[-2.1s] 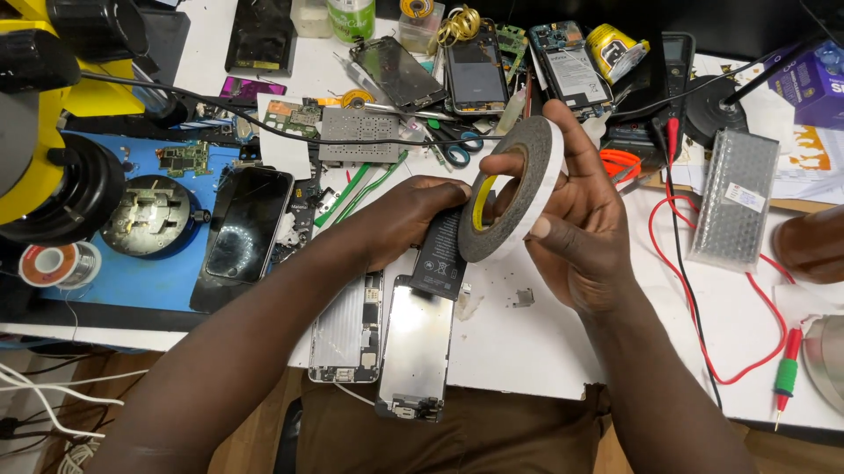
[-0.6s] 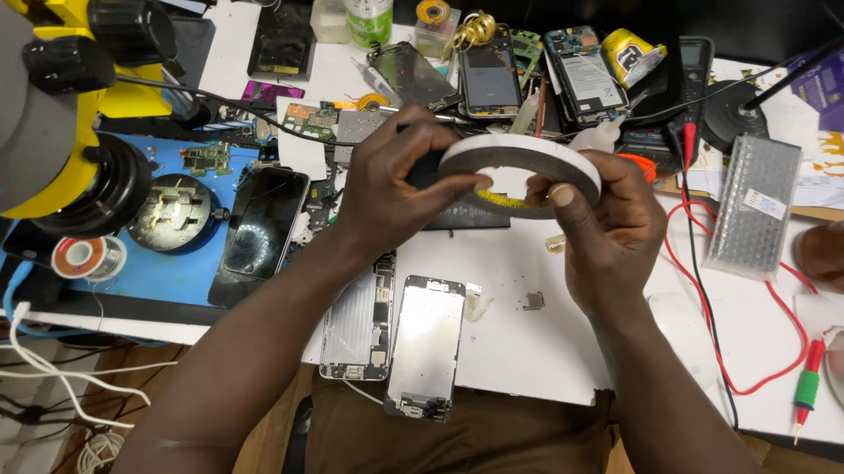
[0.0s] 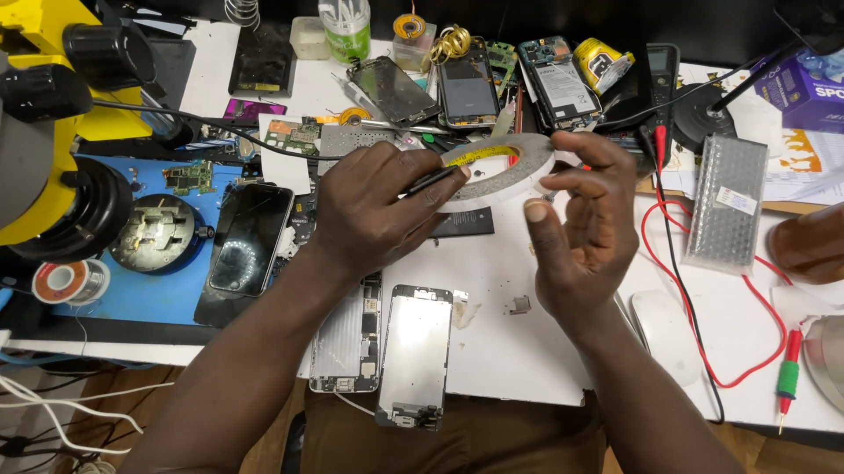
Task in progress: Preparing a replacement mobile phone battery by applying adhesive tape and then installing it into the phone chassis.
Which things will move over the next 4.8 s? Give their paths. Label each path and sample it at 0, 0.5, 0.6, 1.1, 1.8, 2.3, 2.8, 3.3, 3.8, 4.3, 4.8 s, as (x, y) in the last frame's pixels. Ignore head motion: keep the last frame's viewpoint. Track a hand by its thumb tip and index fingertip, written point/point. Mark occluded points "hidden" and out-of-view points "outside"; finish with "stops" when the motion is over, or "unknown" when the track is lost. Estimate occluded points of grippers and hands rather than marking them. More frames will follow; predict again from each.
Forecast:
roll of double-sided tape: (491, 171) (472, 164) (472, 165) (490, 167) (506, 191) (499, 206) (526, 252) (496, 399) (498, 416) (503, 413) (505, 411)
black phone battery: (425, 183) (439, 193) (441, 193) (435, 190) (411, 200) (418, 220) (412, 213) (472, 312) (478, 334) (491, 354) (498, 355)
left hand: (455, 193)/(462, 173) (474, 183)/(432, 197) (476, 184)/(429, 203) (469, 181)/(470, 174) (434, 174)/(453, 148) (450, 184)/(457, 174) (409, 162)/(438, 130) (457, 301)/(498, 244) (474, 341)/(514, 278) (487, 355)/(522, 308) (495, 349)/(518, 318)
right hand: (538, 201)/(546, 187) (504, 201)/(536, 186) (505, 198)/(531, 199) (529, 194)/(526, 201) (466, 237)/(495, 182) (472, 226)/(482, 196) (536, 235)/(525, 220) (528, 337)/(509, 344) (536, 352)/(521, 350) (540, 355)/(525, 353) (530, 355)/(521, 359)

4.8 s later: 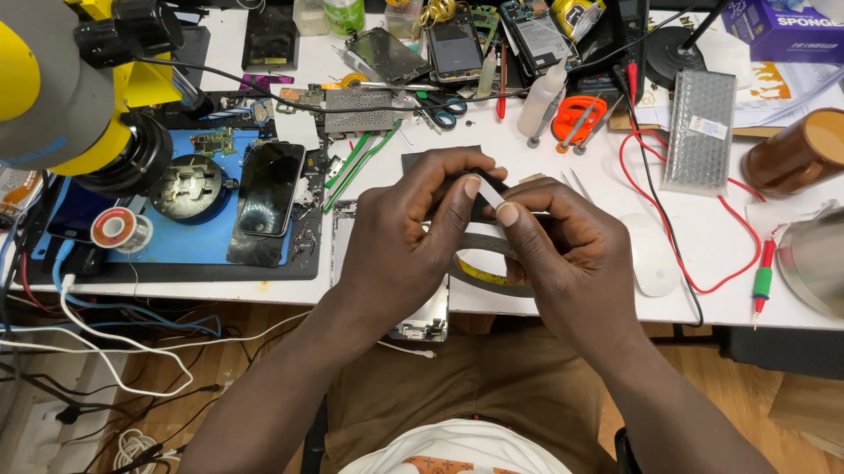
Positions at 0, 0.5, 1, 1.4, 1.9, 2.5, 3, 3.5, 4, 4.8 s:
roll of double-sided tape: (491, 261) (509, 278) (502, 269) (496, 270) (493, 268) (491, 270) (492, 275) (513, 268) (495, 230) (486, 303)
black phone battery: (477, 198) (436, 171) (422, 184) (422, 188) (422, 192) (432, 192) (440, 241) (448, 250) (457, 247) (445, 244)
left hand: (473, 185)/(492, 172) (397, 138)/(418, 126) (372, 130)/(387, 117) (367, 129)/(385, 118) (367, 129)/(386, 118) (394, 149)/(387, 132) (470, 237)/(465, 228) (475, 250)/(472, 254) (459, 231)/(470, 233) (443, 212)/(464, 211)
right hand: (506, 209)/(501, 222) (512, 237)/(497, 253) (502, 230)/(488, 246) (498, 233)/(487, 241) (496, 231)/(488, 241) (499, 226)/(497, 242) (478, 245)/(475, 254) (483, 251)/(479, 258) (494, 241)/(488, 235) (505, 229)/(480, 223)

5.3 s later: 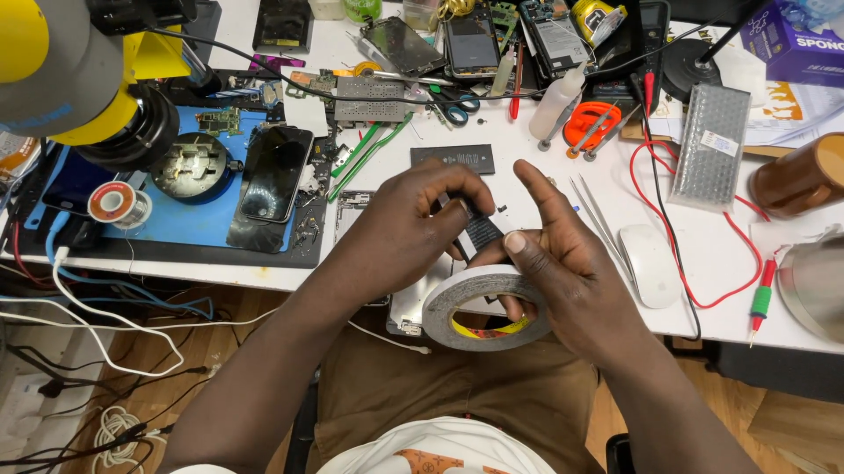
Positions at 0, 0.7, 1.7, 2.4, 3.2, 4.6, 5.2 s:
roll of double-sided tape: (487, 308) (499, 301) (485, 299) (487, 296) (496, 311) (499, 279) (494, 284)
black phone battery: (475, 230) (464, 200) (477, 199) (478, 200) (466, 189) (444, 184) (441, 232)
left hand: (459, 211)/(490, 213) (463, 169)/(461, 178) (461, 178)/(492, 152) (468, 171)/(491, 154) (442, 153)/(461, 136) (406, 133)/(422, 108) (448, 221)/(456, 206)
right hand: (513, 240)/(520, 162) (507, 233)/(500, 234) (507, 227)/(497, 247) (504, 226)/(501, 247) (498, 247)/(490, 213) (499, 226)/(492, 255) (488, 249)/(498, 279)

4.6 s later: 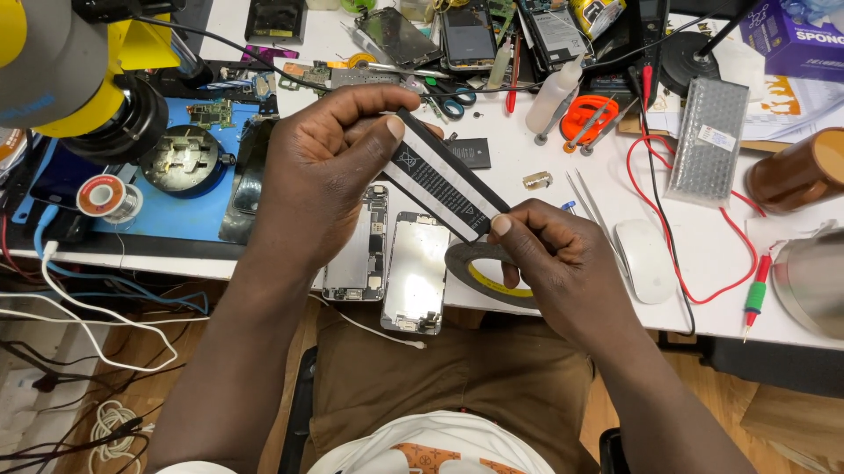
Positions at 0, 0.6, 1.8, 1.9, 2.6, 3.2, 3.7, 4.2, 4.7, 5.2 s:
roll of double-sided tape: (494, 274) (490, 279) (538, 242) (565, 230) (740, 142) (708, 156) stops
black phone battery: (439, 178) (437, 226) (425, 201) (406, 192) (412, 181) (410, 193) (404, 187) stops
white tape backing strip: (448, 174) hidden hidden hidden (431, 187) (426, 199) (420, 191) stops
left hand: (400, 125)/(417, 99) (443, 215)/(452, 200) (448, 161)/(443, 175) (430, 140)/(428, 158) (415, 115)/(427, 117) (417, 138)/(425, 122) (410, 132)/(416, 119) stops
right hand: (496, 221)/(488, 250) (484, 244)/(494, 274) (548, 259)/(536, 242) (574, 250)/(604, 181) (670, 163)/(658, 141) outside outside outside outside outside

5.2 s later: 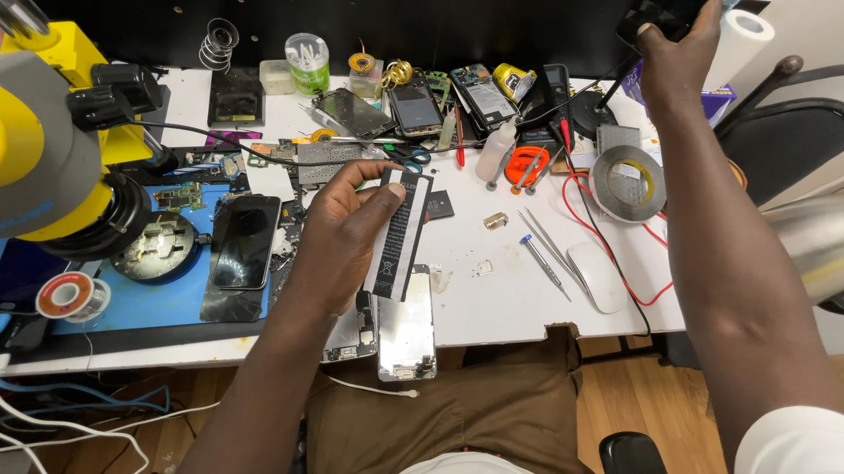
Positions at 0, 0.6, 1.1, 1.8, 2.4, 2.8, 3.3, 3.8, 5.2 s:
black phone battery: (398, 234) (400, 235) (396, 232) (439, 229) (490, 216) (490, 219) (492, 228) (491, 230) (498, 238)
white tape backing strip: (413, 238) (413, 239) (411, 236) (453, 229) hidden hidden hidden hidden hidden
left hand: (399, 187)/(401, 176) (401, 187)/(406, 176) (398, 183)/(403, 172) (430, 201)/(439, 181) (496, 238)/(498, 199) (499, 245)/(498, 209) (505, 250)/(499, 205) (503, 247)/(494, 205) (510, 258)/(497, 213)
right hand: (644, 28)/outside (645, 32)/outside (655, 32)/outside (497, 194)/(501, 182) (512, 190)/(503, 187) (512, 192)/(501, 191) (511, 196)/(504, 200) (508, 199)/(503, 195) (521, 200)/(514, 206)

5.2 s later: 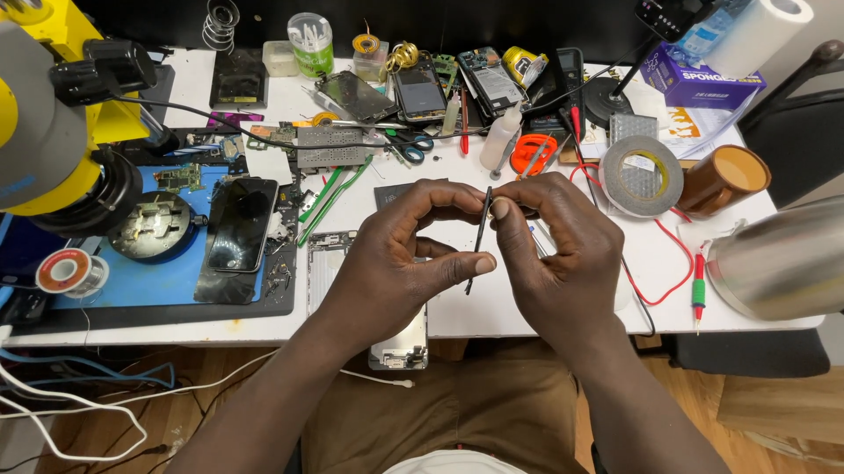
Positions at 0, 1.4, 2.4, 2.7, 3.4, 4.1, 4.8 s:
black phone battery: (480, 238) (481, 235) (484, 226) (485, 230) (393, 182) (430, 218) (477, 259)
left hand: (492, 260)/(481, 212) (492, 259)/(485, 214) (494, 258)/(488, 214) (496, 266)/(488, 225) (371, 193)/(341, 136) (398, 180)/(433, 165) (469, 245)/(468, 206)
right hand: (505, 199)/(499, 204) (499, 202)/(497, 200) (504, 204)/(499, 201) (503, 209)/(500, 219) (510, 222)/(514, 228) (575, 203)/(587, 215) (487, 205)/(497, 173)

